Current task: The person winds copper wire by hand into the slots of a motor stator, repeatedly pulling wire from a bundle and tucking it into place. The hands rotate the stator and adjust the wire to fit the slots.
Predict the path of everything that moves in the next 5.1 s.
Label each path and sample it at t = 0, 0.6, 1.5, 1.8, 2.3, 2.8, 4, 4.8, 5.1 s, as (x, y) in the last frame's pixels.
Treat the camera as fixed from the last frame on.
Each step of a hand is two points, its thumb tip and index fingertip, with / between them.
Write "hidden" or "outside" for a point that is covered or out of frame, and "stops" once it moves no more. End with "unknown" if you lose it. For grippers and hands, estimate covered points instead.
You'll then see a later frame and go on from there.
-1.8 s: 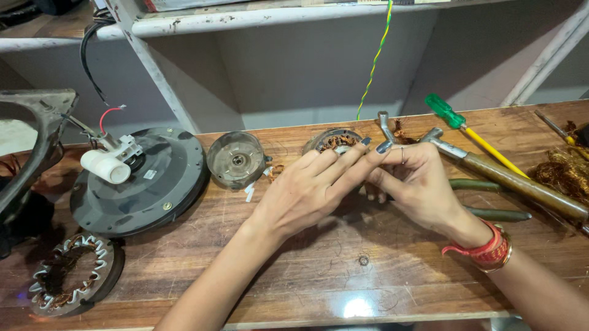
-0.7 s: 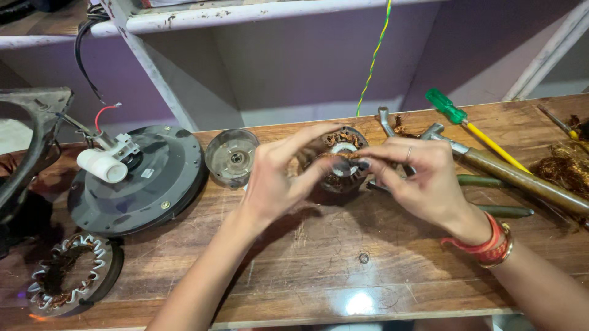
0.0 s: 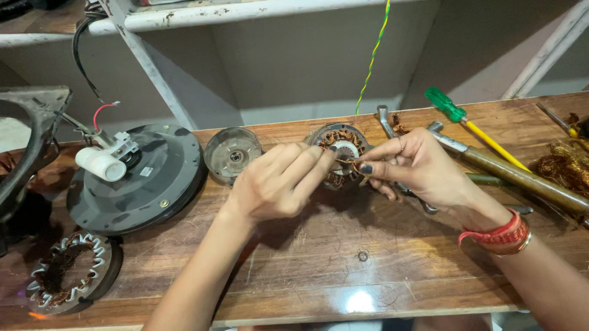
short twisted copper wire strand: (348, 162) (337, 156) (347, 164) (340, 156) (353, 158) (345, 156) (356, 151) (346, 160) (353, 161)
left hand: (318, 167)/(328, 146) (315, 147)/(309, 157) (328, 157)/(316, 156) (320, 145)/(318, 148) (321, 162)/(329, 146) (325, 148)/(326, 139) (323, 160)/(338, 141) (315, 164)/(321, 151) (328, 157)/(333, 147)
right hand: (369, 168)/(359, 164) (368, 166)/(356, 155) (365, 175)/(354, 173) (369, 167)/(362, 155) (379, 161)/(367, 160) (370, 165)/(367, 154) (374, 161)/(366, 152) (378, 163)/(366, 154) (411, 132)/(391, 164)

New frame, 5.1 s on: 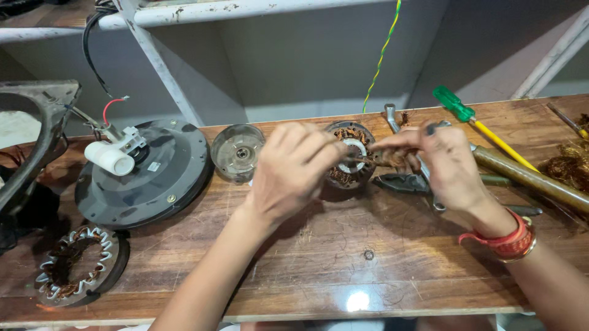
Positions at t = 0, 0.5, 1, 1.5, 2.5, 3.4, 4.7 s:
short twisted copper wire strand: (361, 159) (359, 168) (366, 155) (354, 158) (357, 156) (352, 145) (369, 160)
left hand: (336, 154)/(341, 144) (337, 170)/(344, 155) (341, 162)/(357, 140) (339, 160)/(331, 155) (335, 165)/(340, 147) (332, 145)/(331, 134) (338, 196)/(337, 107)
right hand: (421, 130)/(399, 162) (376, 180)/(365, 169) (382, 158)/(373, 147) (390, 163)/(375, 152) (383, 162)/(374, 151) (384, 158)/(377, 122) (391, 168)/(382, 153)

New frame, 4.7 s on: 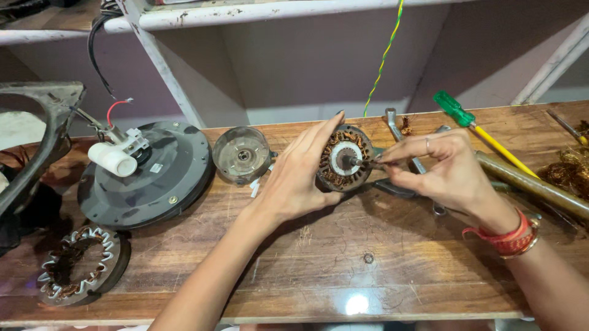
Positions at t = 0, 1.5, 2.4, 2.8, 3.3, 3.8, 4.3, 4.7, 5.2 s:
right hand: (393, 171)/(384, 157) (377, 177)/(377, 161) (374, 171)/(370, 159) (380, 168)/(379, 158) (379, 175)/(371, 162) (389, 174)/(375, 166) (382, 174)/(374, 159) (382, 175)/(380, 160) (379, 180)/(375, 167)

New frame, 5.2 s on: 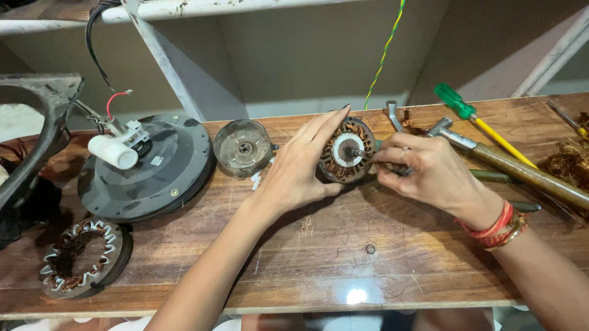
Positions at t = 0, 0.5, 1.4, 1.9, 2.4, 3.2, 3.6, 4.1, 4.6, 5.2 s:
tangled copper wire coil: (411, 124) (411, 124) (411, 124) (411, 124) (411, 124) (417, 126) (419, 127) (414, 73) (351, 145) (350, 135)
left hand: (339, 191)/(347, 106) (341, 188)/(347, 105) (339, 188)/(346, 107) (338, 187)/(345, 107) (339, 188)/(347, 113) (341, 189)/(349, 115) (347, 193)/(351, 111) (352, 175)/(338, 100) (341, 149)/(330, 132) (346, 151)/(344, 118)
right hand: (381, 173)/(376, 160) (372, 176)/(370, 161) (390, 164)/(371, 155) (371, 164)/(367, 145) (373, 167)/(358, 128) (376, 158)/(363, 130) (409, 138)/(402, 113) (427, 95)/(420, 84) (380, 149)/(372, 139) (371, 154)/(365, 132)

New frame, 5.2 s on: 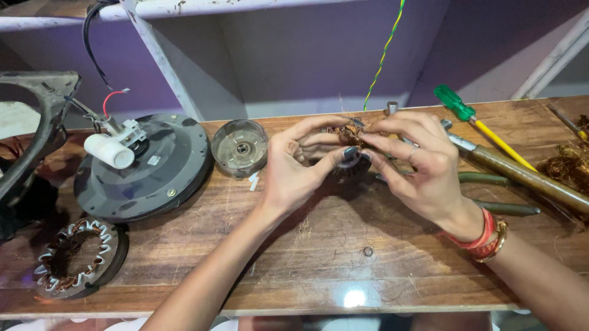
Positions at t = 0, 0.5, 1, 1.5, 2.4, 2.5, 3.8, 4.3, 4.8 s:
tangled copper wire coil: (351, 135) (365, 150) (370, 153) (372, 149) (368, 159) (367, 158) (366, 157) (362, 143) (355, 143)
left hand: (346, 152)/(344, 118) (355, 161)/(357, 135) (356, 164)/(362, 135) (359, 163)/(364, 138) (355, 159)/(360, 146) (354, 158)/(361, 147) (344, 155)/(345, 144) (334, 137)/(339, 125) (343, 153)/(346, 121)
right hand: (371, 155)/(366, 132) (378, 146)/(381, 139) (385, 137)/(388, 131) (381, 144)/(380, 123) (381, 150)/(376, 138) (378, 154)/(371, 137) (380, 150)/(370, 140) (371, 163)/(367, 130) (376, 153)/(368, 134)

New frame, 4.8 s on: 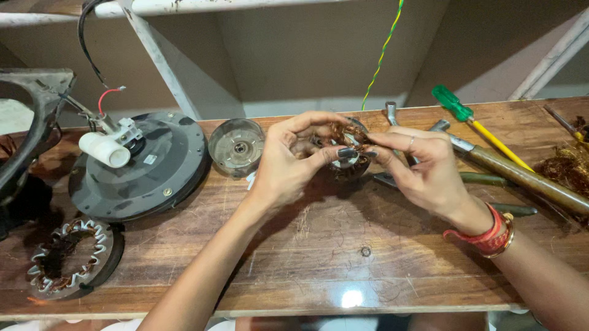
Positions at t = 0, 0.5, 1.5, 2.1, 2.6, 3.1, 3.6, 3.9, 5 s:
tangled copper wire coil: (353, 142) (357, 143) (513, 141) stops
small copper wire scrap: hidden hidden (280, 163) (327, 139) (351, 152) (361, 154) (365, 151) (367, 158) hidden
left hand: (342, 151)/(345, 120) (342, 139)/(341, 125) (279, 184)/(283, 153) (321, 143)/(318, 131) (341, 139)/(345, 138) (337, 145)/(341, 140) (334, 146)/(343, 132) (351, 168)/(355, 143) (304, 121)/(312, 100)
right hand: (375, 151)/(367, 133) (382, 144)/(375, 133) (414, 128)/(410, 80) (358, 177)/(353, 140) (370, 167)/(361, 152) (383, 163)/(373, 147) (392, 153)/(380, 154) (378, 164)/(364, 155) (553, 157)/(550, 146)

